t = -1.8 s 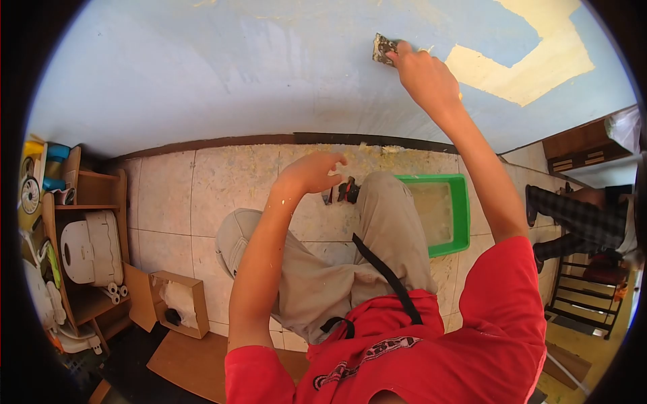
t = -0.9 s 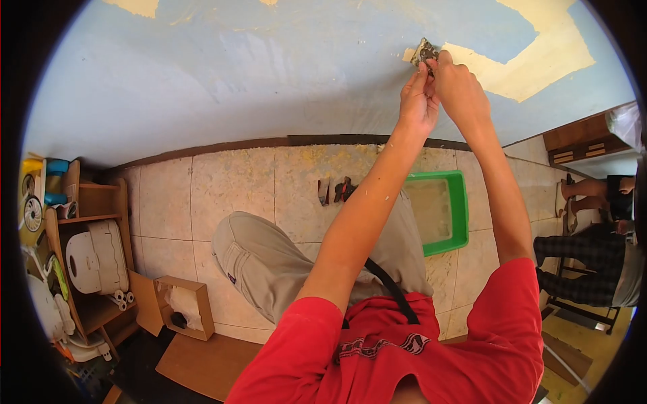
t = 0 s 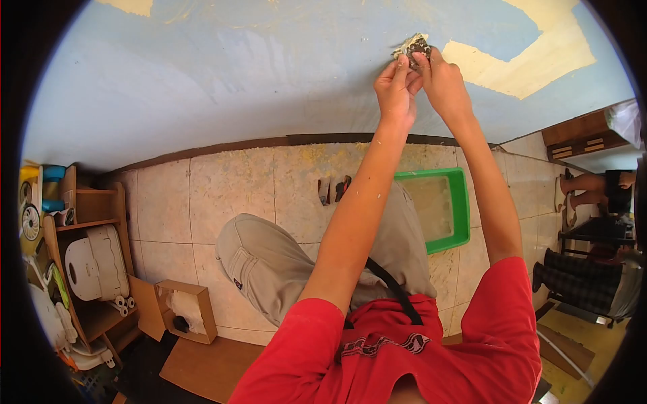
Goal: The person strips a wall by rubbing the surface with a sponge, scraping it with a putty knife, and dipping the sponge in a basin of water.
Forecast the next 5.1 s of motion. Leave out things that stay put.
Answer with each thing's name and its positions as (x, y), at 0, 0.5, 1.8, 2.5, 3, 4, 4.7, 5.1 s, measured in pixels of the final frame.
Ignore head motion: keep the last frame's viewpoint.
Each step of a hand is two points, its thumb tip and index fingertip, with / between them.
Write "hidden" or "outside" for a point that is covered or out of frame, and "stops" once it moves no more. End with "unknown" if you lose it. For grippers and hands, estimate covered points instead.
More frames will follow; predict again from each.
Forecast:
putty knife with yellow handle: (419, 53) (349, 41) hidden (339, 146) (421, 79) (417, 54) (403, 51) (364, 34)
left hand: (402, 56)/(412, 57) (341, 55)/(356, 46) (354, 184)/(344, 184) (387, 193)/(385, 183) (388, 102)/(389, 98) (403, 64)/(405, 65) (394, 59)/(397, 60) (356, 47)/(362, 48)
right hand: (416, 55)/(429, 67) (354, 52)/(374, 53) (323, 166)/(325, 168) (345, 151)/(346, 148) (432, 76)/(433, 79) (417, 56)/(431, 64) (406, 48)/(422, 57) (361, 35)/(385, 43)

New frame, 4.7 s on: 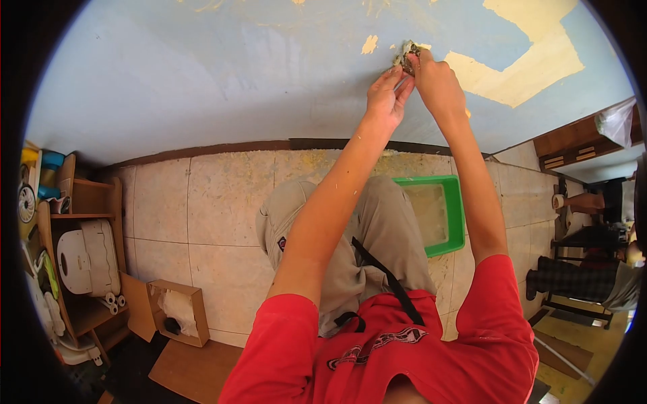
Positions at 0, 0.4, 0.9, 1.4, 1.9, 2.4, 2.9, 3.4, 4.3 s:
putty knife with yellow handle: (409, 60) (377, 42) (363, 117) (340, 107) (341, 123) (342, 146) (343, 149) (339, 142) (333, 147)
dark sponge: (348, 198) (348, 198) (348, 198) (348, 198) (341, 198) (425, 202) (420, 213) (436, 212) (440, 213)
left hand: (401, 66)/(402, 68) (368, 54)/(372, 55) (350, 100)/(346, 101) (329, 120)/(324, 112) (333, 137)/(331, 131) (327, 151)/(326, 145) (326, 155)/(325, 149) (332, 153)/(329, 149) (323, 157)/(320, 150)
right hand: (412, 56)/(426, 66) (374, 42)/(394, 51) (368, 146)/(364, 142) (328, 182)/(331, 173) (328, 194)/(328, 191) (420, 201)/(427, 197) (417, 215)/(421, 213) (435, 209)/(436, 216) (445, 200)/(441, 203)

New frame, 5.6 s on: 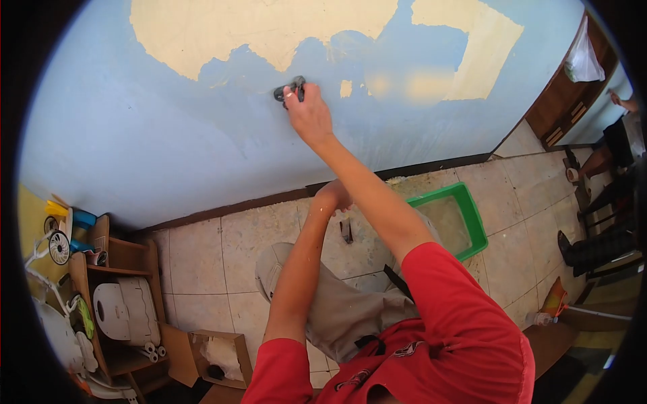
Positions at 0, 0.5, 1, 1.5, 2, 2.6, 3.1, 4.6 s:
putty knife with yellow handle: hidden (340, 207) (344, 203) (354, 197) (342, 203) (371, 205) (345, 207) (355, 177)
dark sponge: (289, 92) (305, 75) (276, 101) (249, 116) (371, 91) (224, 126) (434, 115) (368, 234)
left hand: (348, 205)/(345, 203) (330, 221)/(328, 219) (334, 213)/(333, 212) (339, 212)/(341, 208) (327, 213)/(327, 212) (360, 208)/(361, 207) (335, 216)/(334, 214) (357, 179)/(361, 180)
right hand: (285, 99)/(289, 92) (303, 80)/(309, 69) (284, 115)/(278, 116) (255, 128)/(251, 131) (379, 99)/(375, 97) (235, 133)/(230, 138) (432, 124)/(434, 114) (374, 176)/(359, 185)

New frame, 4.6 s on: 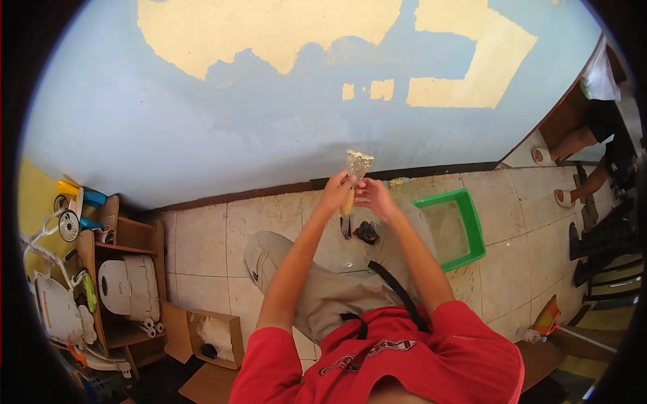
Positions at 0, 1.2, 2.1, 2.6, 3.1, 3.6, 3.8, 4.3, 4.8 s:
putty knife with yellow handle: (354, 177) (404, 95) (379, 96) (370, 95) (324, 102) (365, 154) (399, 151) (398, 100) (385, 99)
left hand: (355, 180)/(360, 181) (397, 103)/(405, 102) (371, 104)/(377, 104) (362, 104)/(369, 102) (324, 116)/(333, 107) (331, 188)/(336, 188) (330, 189)/(335, 189) (393, 118)/(402, 116) (379, 114)/(385, 108)
right hand: (372, 177)/(357, 185) (407, 99)/(417, 98) (377, 97)/(389, 98) (367, 95)/(380, 96) (316, 107)/(331, 102) (365, 158)/(370, 155) (401, 153)/(405, 158) (401, 101)/(411, 104) (390, 102)/(401, 105)

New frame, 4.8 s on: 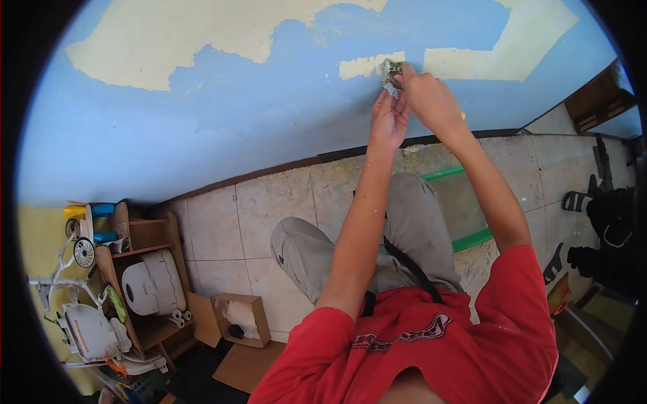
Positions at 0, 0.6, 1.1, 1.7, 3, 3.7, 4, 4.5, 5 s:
putty knife with yellow handle: (395, 76) (405, 70) (387, 73) (304, 111) (352, 184) (354, 192) (355, 184) (348, 144) (367, 168)
left hand: (389, 90)/(395, 82) (396, 87)/(398, 78) (381, 88)/(383, 79) (297, 122)/(303, 114) (330, 179)/(320, 163) (346, 188)/(344, 170) (315, 174)/(305, 174) (333, 178)/(338, 184) (335, 176)/(340, 182)
right hand: (401, 80)/(415, 82) (406, 74)/(422, 76) (385, 76)/(403, 75) (303, 117)/(315, 113) (358, 190)/(356, 195) (363, 193)/(361, 198) (363, 189)/(362, 193) (364, 161)/(359, 158) (368, 177)/(369, 177)

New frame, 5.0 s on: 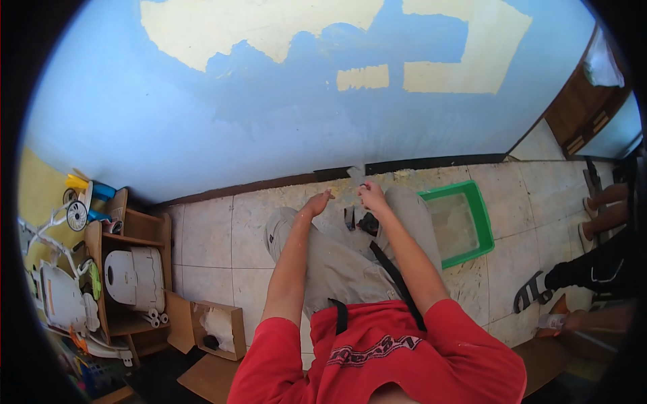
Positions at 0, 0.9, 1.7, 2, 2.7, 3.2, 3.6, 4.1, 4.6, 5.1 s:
putty knife with yellow handle: (358, 178) (385, 85) (373, 83) (369, 82) (364, 113) (377, 82) (376, 80) (372, 81) (351, 81) (358, 81)
left hand: (328, 186)/(332, 195) (382, 104)/(396, 100) (367, 93)/(373, 89) (365, 91)/(370, 88) (356, 120)/(363, 118) (375, 90)/(380, 91) (374, 91)/(377, 91) (366, 91)/(370, 92) (347, 93)/(353, 89) (355, 92)/(360, 92)
right hand: (358, 186)/(359, 187) (394, 90)/(402, 89) (373, 88)/(387, 89) (368, 87)/(383, 87) (367, 116)/(373, 120) (383, 84)/(393, 82) (380, 82)/(390, 81) (375, 85)/(383, 82) (353, 82)/(364, 81) (361, 85)/(372, 84)

